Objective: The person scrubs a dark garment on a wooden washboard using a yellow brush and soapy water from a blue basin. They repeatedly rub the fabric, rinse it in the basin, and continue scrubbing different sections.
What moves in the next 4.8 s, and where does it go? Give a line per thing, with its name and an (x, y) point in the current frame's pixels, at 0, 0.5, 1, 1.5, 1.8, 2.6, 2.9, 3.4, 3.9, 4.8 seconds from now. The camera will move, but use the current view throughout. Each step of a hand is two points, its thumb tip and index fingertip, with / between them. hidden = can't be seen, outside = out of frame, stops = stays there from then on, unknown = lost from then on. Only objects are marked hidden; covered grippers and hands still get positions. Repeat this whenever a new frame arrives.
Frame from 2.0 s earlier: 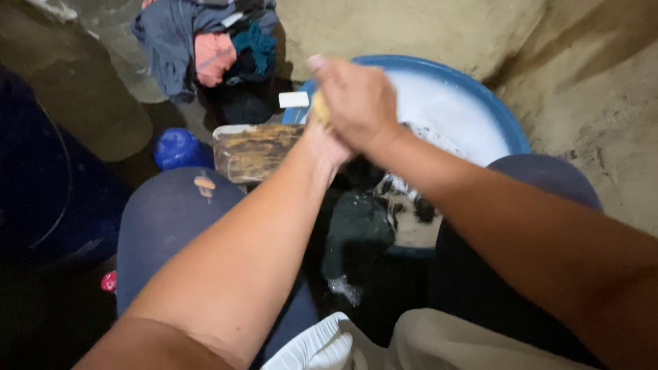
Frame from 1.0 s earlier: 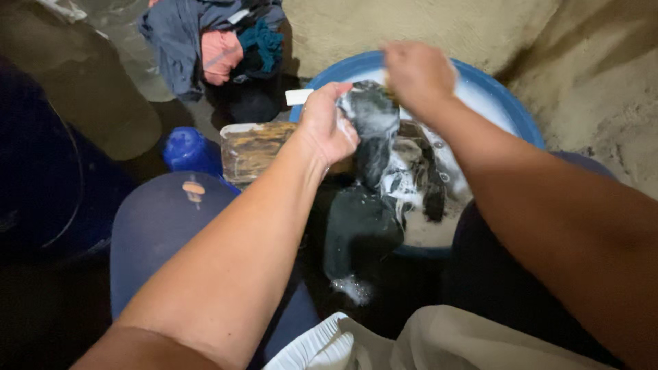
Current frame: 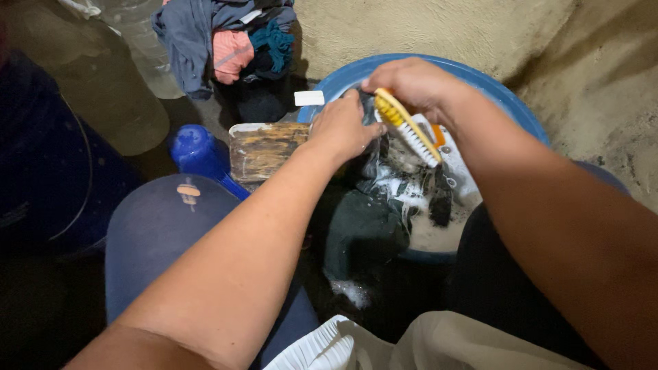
yellow scrub brush: (408, 127) (409, 146) (344, 101) (310, 80) (387, 107) (434, 166) (448, 195) (371, 117) (378, 113) (402, 189)
left hand: (380, 129)/(356, 107) (327, 81)/(333, 85) (327, 84)/(345, 87) (337, 84)/(357, 85) (332, 81)/(353, 84) (337, 101)/(358, 104) (360, 124)/(361, 135) (368, 125)/(371, 133) (372, 109)/(386, 111) (354, 98)/(352, 107)
right hand: (367, 86)/(366, 93) (362, 110)/(358, 115) (339, 51)/(355, 60) (331, 47)/(332, 60) (356, 44)/(355, 66) (386, 129)/(387, 117) (425, 167)/(421, 173) (388, 92)/(379, 114) (398, 85)/(394, 105) (379, 143)/(374, 142)

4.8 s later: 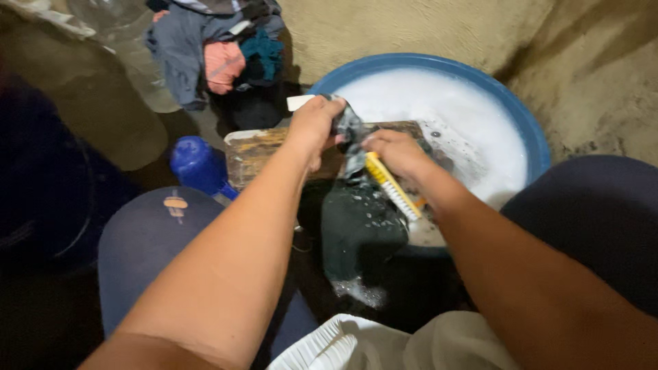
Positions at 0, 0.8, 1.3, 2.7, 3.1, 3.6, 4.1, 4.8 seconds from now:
dark green wet garment: (360, 195) (371, 197) (376, 200) (369, 194) (372, 197) (371, 196) (372, 200) (371, 204)
yellow scrub brush: (394, 186) (380, 105) (400, 117) (422, 201) (432, 197) (387, 132) (374, 120) (376, 153)
left hand: (339, 99)/(338, 108) (360, 104)/(374, 107) (366, 105)/(385, 107) (319, 144)/(322, 146) (338, 140)/(342, 144) (356, 115)/(370, 114) (360, 114)/(380, 115) (344, 127)/(361, 130)
right hand: (368, 142)/(363, 141) (369, 56)/(371, 78) (372, 53)/(369, 71) (423, 154)/(420, 174) (422, 177)/(421, 192) (390, 87)/(383, 111) (380, 73)/(372, 101) (389, 131)/(382, 141)

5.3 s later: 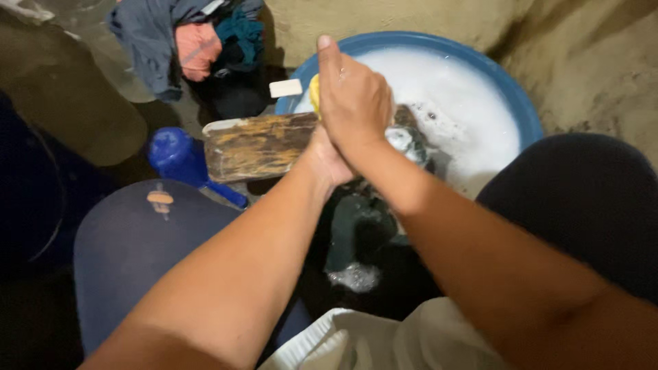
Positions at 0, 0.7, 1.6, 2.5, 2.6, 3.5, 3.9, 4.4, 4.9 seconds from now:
dark green wet garment: (362, 209) (365, 208) (361, 212) (352, 190) (354, 191) (375, 191) (365, 186) (361, 188) (372, 181)
yellow scrub brush: (317, 97) (358, 115) (317, 108) (390, 191) (389, 213) (383, 96) (408, 132) (399, 156) (422, 154)
left hand: (350, 103)/(378, 111) (340, 94)/(373, 101) (348, 100)/(364, 109) (313, 141)/(305, 147) (315, 153)/(305, 158) (343, 97)/(359, 96) (332, 98)/(348, 94) (352, 101)/(354, 119) (356, 89)/(366, 93)
right hand: (354, 65)/(352, 87) (370, 72)/(362, 98) (350, 65)/(348, 97) (380, 157)/(383, 158) (369, 186)/(375, 186) (352, 44)/(353, 54) (370, 62)/(373, 85) (373, 102)/(370, 110) (403, 103)/(400, 110)

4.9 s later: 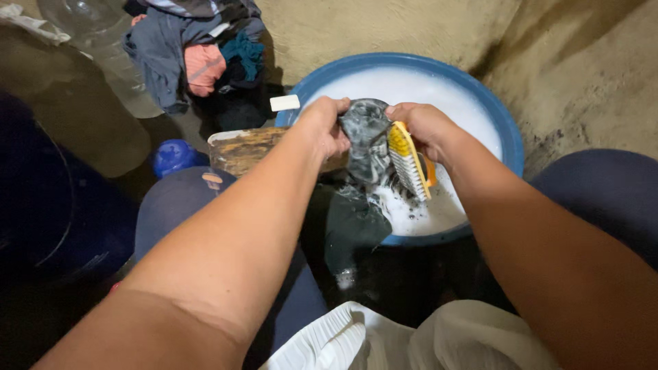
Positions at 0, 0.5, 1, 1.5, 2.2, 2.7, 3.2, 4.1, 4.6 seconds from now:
dark green wet garment: (363, 187) (375, 194) (370, 204) (374, 206) (363, 219) (370, 202) (367, 196) (370, 206) (369, 212)
yellow scrub brush: (410, 161) (416, 193) (383, 125) (388, 128) (359, 121) (403, 142) (419, 156) (392, 130) (374, 113)
left hand: (347, 100)/(357, 104) (353, 145)/(359, 149) (363, 127)/(375, 125) (369, 128)/(382, 126) (366, 127)/(379, 124) (352, 123)/(365, 124) (359, 121)/(369, 126) (362, 112)/(382, 119) (366, 118)/(384, 121)
right hand: (391, 113)/(389, 120) (418, 164)/(418, 179) (383, 81)/(382, 105) (385, 86)/(386, 113) (358, 90)/(361, 103) (395, 96)/(402, 111) (396, 111)/(392, 116) (384, 92)/(389, 105) (372, 69)/(372, 81)

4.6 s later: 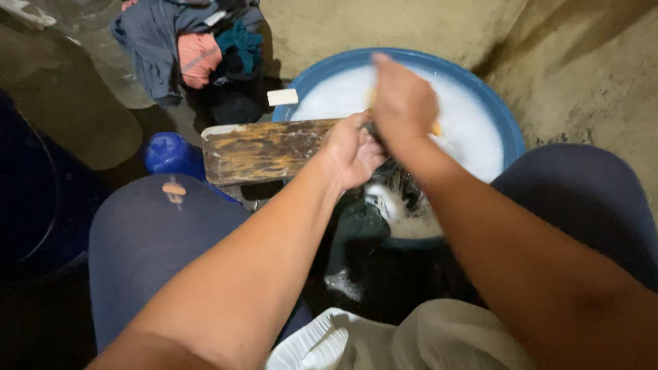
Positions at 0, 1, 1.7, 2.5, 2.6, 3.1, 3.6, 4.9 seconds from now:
dark green wet garment: (370, 203) (357, 209) (356, 207) (358, 193) (358, 194) (367, 198) (369, 194) (364, 206)
yellow scrub brush: (378, 105) (357, 119) (342, 125) (402, 177) (397, 178) (419, 159) (418, 170) (388, 114)
left hand: (369, 109)/(387, 113) (353, 108)/(373, 113) (357, 124)/(371, 132) (344, 113)/(358, 119) (351, 118)/(360, 123) (375, 142)/(364, 142) (347, 128)/(356, 131) (362, 108)/(381, 116)
right hand: (378, 60)/(376, 72) (362, 97)/(364, 97) (368, 101)/(366, 125) (385, 135)/(384, 147) (385, 135)/(381, 142) (388, 127)/(386, 131) (388, 140)/(389, 143) (364, 68)/(363, 73)

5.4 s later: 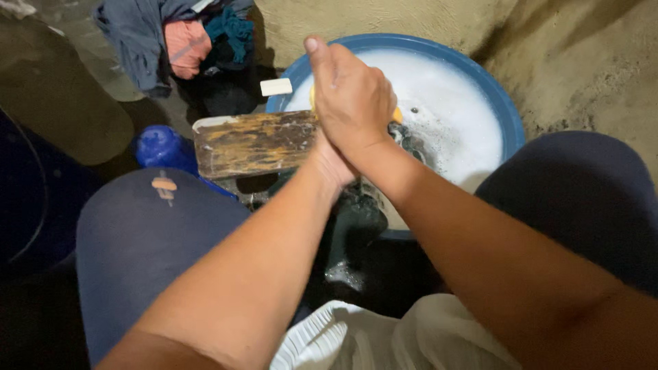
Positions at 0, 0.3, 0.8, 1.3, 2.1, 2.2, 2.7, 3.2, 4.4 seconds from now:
dark green wet garment: (360, 206) (360, 204) (367, 187) (362, 203) (354, 190) (354, 190) (368, 189) (371, 186) (358, 204)
yellow scrub brush: (350, 105) (384, 122) (410, 179) (377, 130) (395, 179) (394, 171) (433, 146) (428, 160) (373, 114)
left hand: (350, 93)/(374, 100) (345, 101)/(373, 108) (334, 124)/(354, 128) (354, 124)/(365, 132) (337, 107)/(358, 116) (345, 111)/(360, 120) (382, 125)/(380, 132) (356, 105)/(367, 116) (369, 117)/(377, 120)
right hand: (345, 61)/(345, 63) (361, 65)/(362, 79) (423, 147)/(414, 161) (381, 88)/(374, 103) (375, 132)/(372, 135) (380, 127)/(376, 129) (391, 121)/(386, 120) (390, 123)/(392, 123) (363, 69)/(359, 80)

